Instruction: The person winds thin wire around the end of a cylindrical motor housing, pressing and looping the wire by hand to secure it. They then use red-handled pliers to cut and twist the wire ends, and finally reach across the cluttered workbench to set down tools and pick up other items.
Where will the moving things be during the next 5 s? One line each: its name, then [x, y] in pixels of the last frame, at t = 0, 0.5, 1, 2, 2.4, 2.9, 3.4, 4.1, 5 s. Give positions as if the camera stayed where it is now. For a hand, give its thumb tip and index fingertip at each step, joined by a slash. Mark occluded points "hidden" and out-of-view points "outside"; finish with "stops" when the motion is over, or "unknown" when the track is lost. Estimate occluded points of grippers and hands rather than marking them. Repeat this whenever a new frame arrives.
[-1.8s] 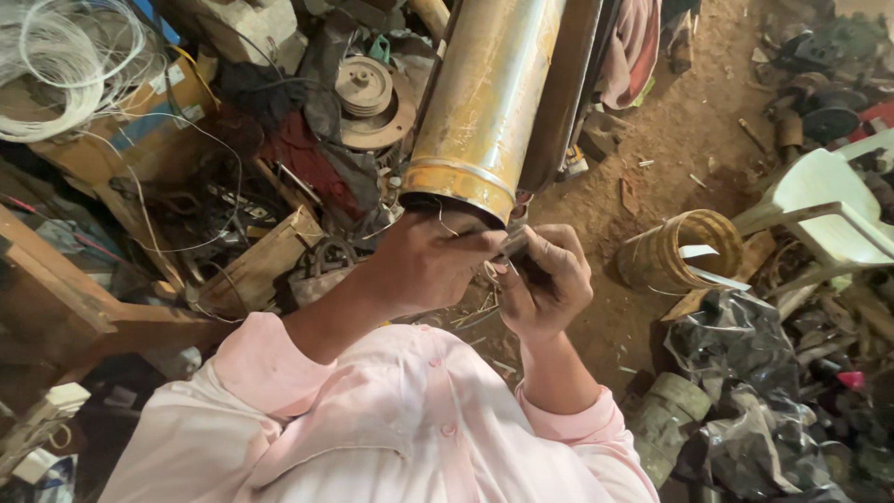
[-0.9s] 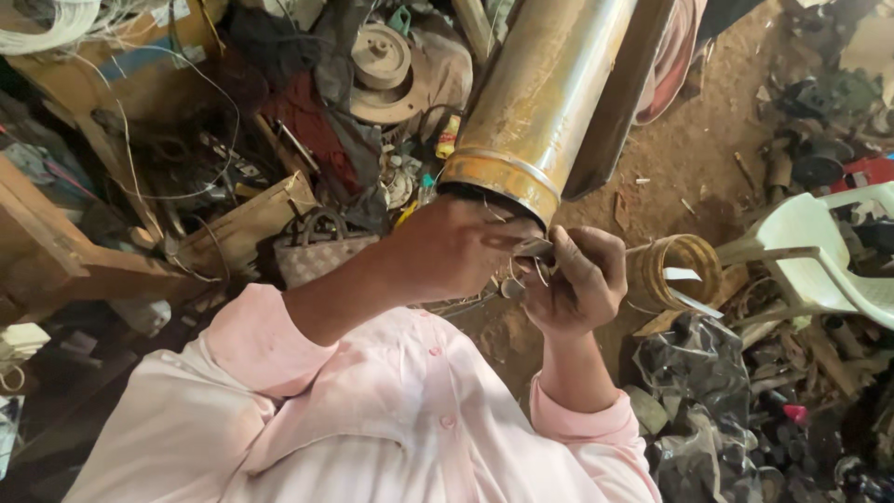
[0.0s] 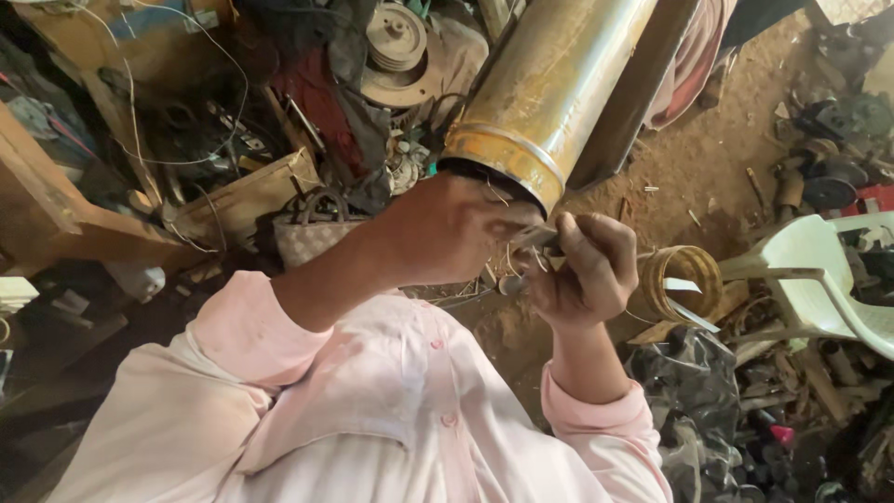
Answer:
small metal knife: [545, 239] [578, 296] [537, 298] [657, 333] [640, 318] [548, 278] [543, 289] [546, 286] [541, 264]
white wire lead with copper tip: [536, 257] [537, 251] [533, 266] [545, 255] [539, 264] [548, 261] [556, 277] [542, 258] [553, 256]
left hand: [505, 236]/[541, 220] [500, 245]/[535, 231] [481, 269]/[533, 240] [511, 246]/[546, 235] [510, 255]/[533, 238] [501, 277]/[528, 262] [534, 273]/[583, 257] [484, 288]/[501, 206] [517, 254]/[552, 242]
right hand: [526, 242]/[569, 218] [554, 282]/[574, 269] [534, 319]/[554, 297] [619, 299]/[622, 282] [678, 325]/[670, 318] [542, 292]/[553, 283] [504, 289]/[557, 281] [521, 310]/[566, 280] [517, 261]/[562, 249]

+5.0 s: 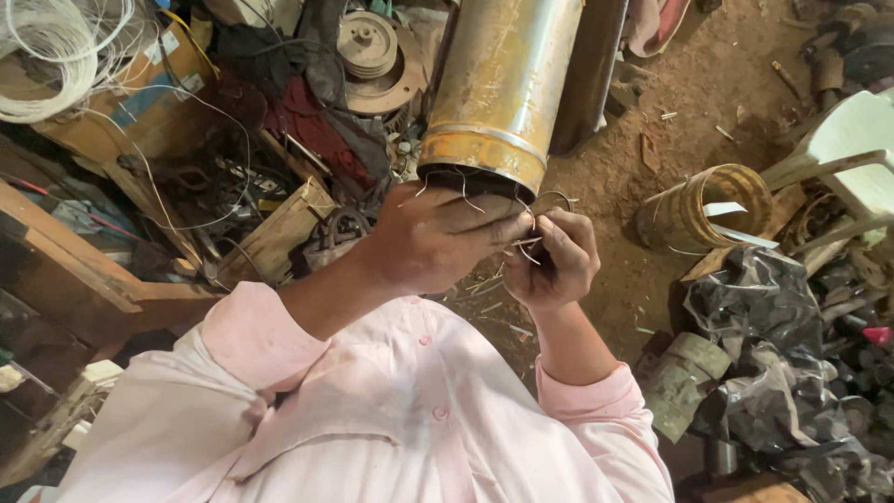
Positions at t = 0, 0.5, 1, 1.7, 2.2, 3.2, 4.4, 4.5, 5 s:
small metal knife: [531, 242] [521, 246] [540, 240] [569, 253] [532, 234] [527, 263] [495, 313] [434, 291] [126, 350]
white wire lead with copper tip: [525, 238] [515, 244] [519, 245] [523, 249] [525, 248] [534, 254] hidden hidden hidden
left hand: [499, 241]/[526, 222] [499, 240]/[519, 225] [497, 234]/[522, 223] [499, 236]/[533, 225] [508, 231]/[522, 230] [510, 252]/[531, 230] [475, 326]/[503, 292] [437, 343]/[465, 299] [131, 348]/[127, 358]
right hand: [507, 244]/[547, 222] [516, 255]/[538, 235] [508, 249]/[557, 220] [549, 276]/[598, 250] [521, 248]/[549, 229] [519, 284]/[548, 251] [545, 405]/[568, 370] [510, 376]/[535, 346] [307, 260]/[295, 227]

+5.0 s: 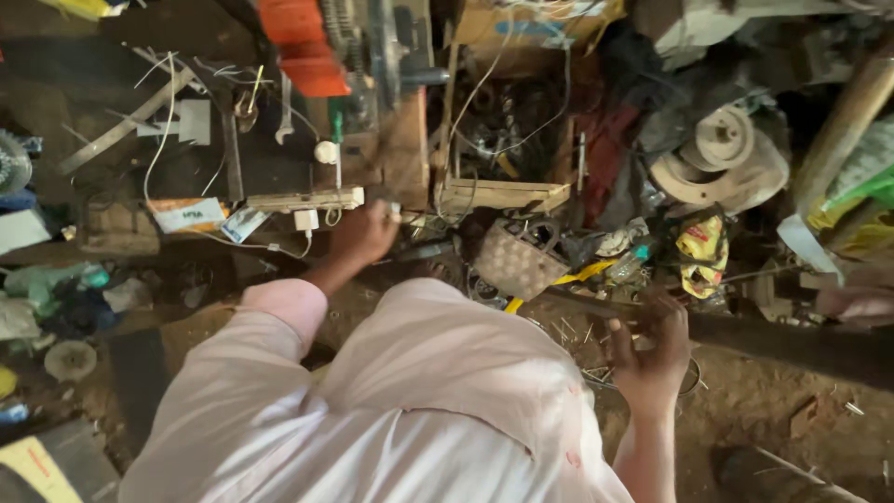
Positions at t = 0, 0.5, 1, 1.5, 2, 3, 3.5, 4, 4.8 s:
left hand: [399, 215]/[385, 215] [273, 157]/[257, 153] [499, 240]/[506, 225] outside outside outside outside outside/[854, 501] outside/[855, 492]
right hand: [617, 320]/[642, 296] [580, 294]/[601, 270] [690, 428]/[700, 426] outside outside outside outside outside outside

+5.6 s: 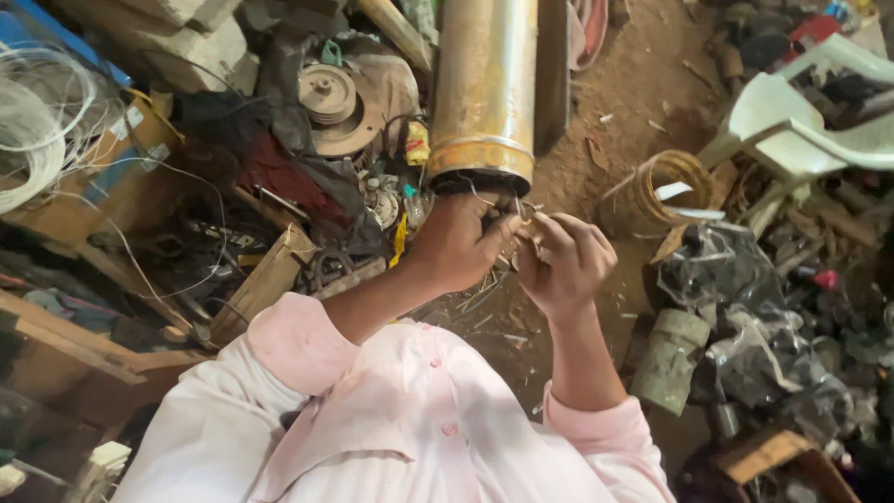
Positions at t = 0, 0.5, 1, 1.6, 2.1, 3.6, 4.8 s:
white wire lead with copper tip: [522, 211] [520, 217] [516, 209] [516, 218] [523, 219] [486, 210] [512, 215]
white wire lead with copper tip: [478, 194] [478, 194] [478, 194] [478, 194] [478, 194] [478, 194] [471, 221]
left hand: [515, 220]/[510, 213] [516, 219]/[513, 219] [514, 220]/[511, 225] [511, 223]/[507, 221] [513, 227]/[506, 225] [437, 235]/[457, 217] [455, 233]/[490, 209]
right hand: [530, 228]/[546, 219] [537, 218]/[538, 210] [538, 225]/[527, 221] [527, 218]/[524, 216] [525, 231]/[539, 230] [491, 223]/[494, 223] [494, 232]/[475, 234]

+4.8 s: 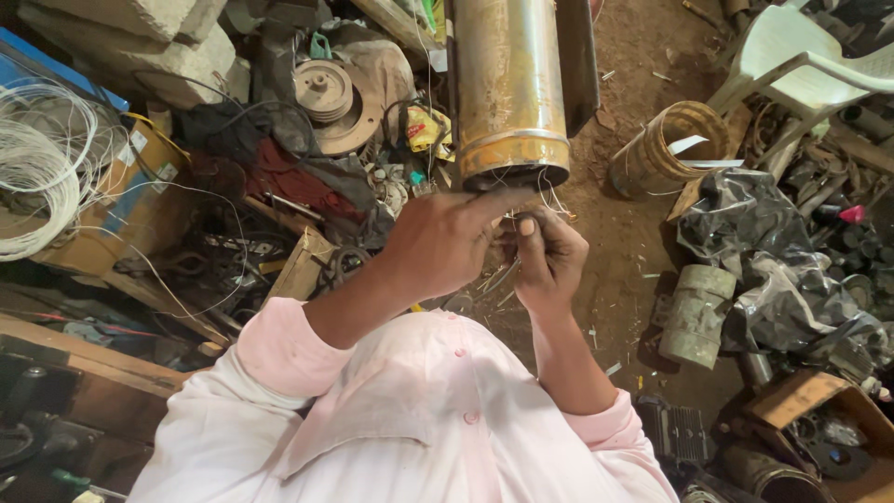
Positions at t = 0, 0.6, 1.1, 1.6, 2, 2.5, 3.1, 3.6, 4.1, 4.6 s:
white wire lead with copper tip: [507, 212] [511, 216] [512, 217] [524, 204] [520, 225] [515, 215] [506, 222] [454, 212] [486, 217] [523, 223]
left hand: [492, 226]/[526, 198] [507, 219]/[517, 207] [506, 219]/[519, 202] [511, 218]/[526, 202] [511, 219]/[528, 203] [512, 218]/[529, 204] [510, 220]/[522, 199] [452, 214]/[460, 201] [445, 208]/[454, 196] [501, 231]/[512, 210]
right hand: [528, 218]/[508, 222] [524, 223]/[510, 231] [513, 230]/[524, 226] [514, 217]/[512, 215] [522, 223]/[537, 215] [524, 226]/[526, 220] [518, 223]/[532, 210] [466, 215]/[452, 211] [443, 208]/[456, 192] [514, 238]/[530, 226]

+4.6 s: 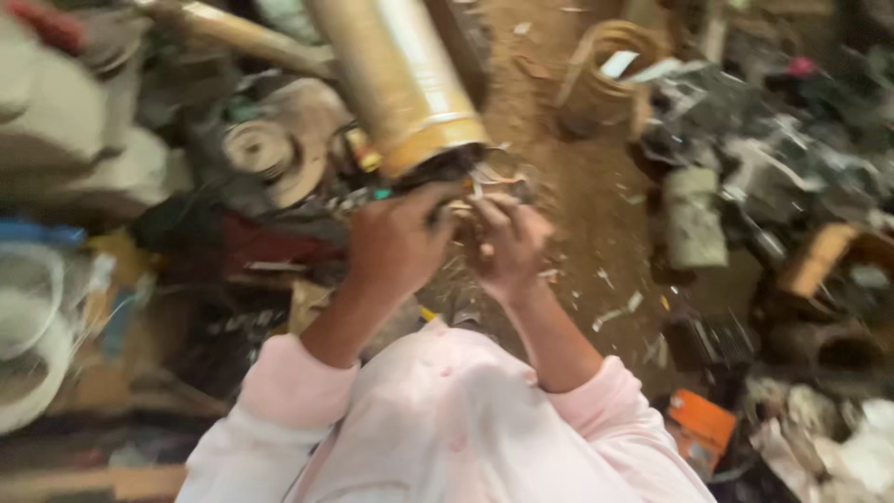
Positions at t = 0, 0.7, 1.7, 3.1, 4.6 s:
left hand: [452, 215]/[453, 192] [447, 210]/[453, 185] [449, 198]/[455, 181] [454, 206]/[460, 189] [494, 197]/[484, 195]
right hand: [467, 217]/[475, 200] [471, 212]/[477, 204] [465, 194]/[463, 192] [479, 206]/[482, 198] [479, 102]/[479, 96]

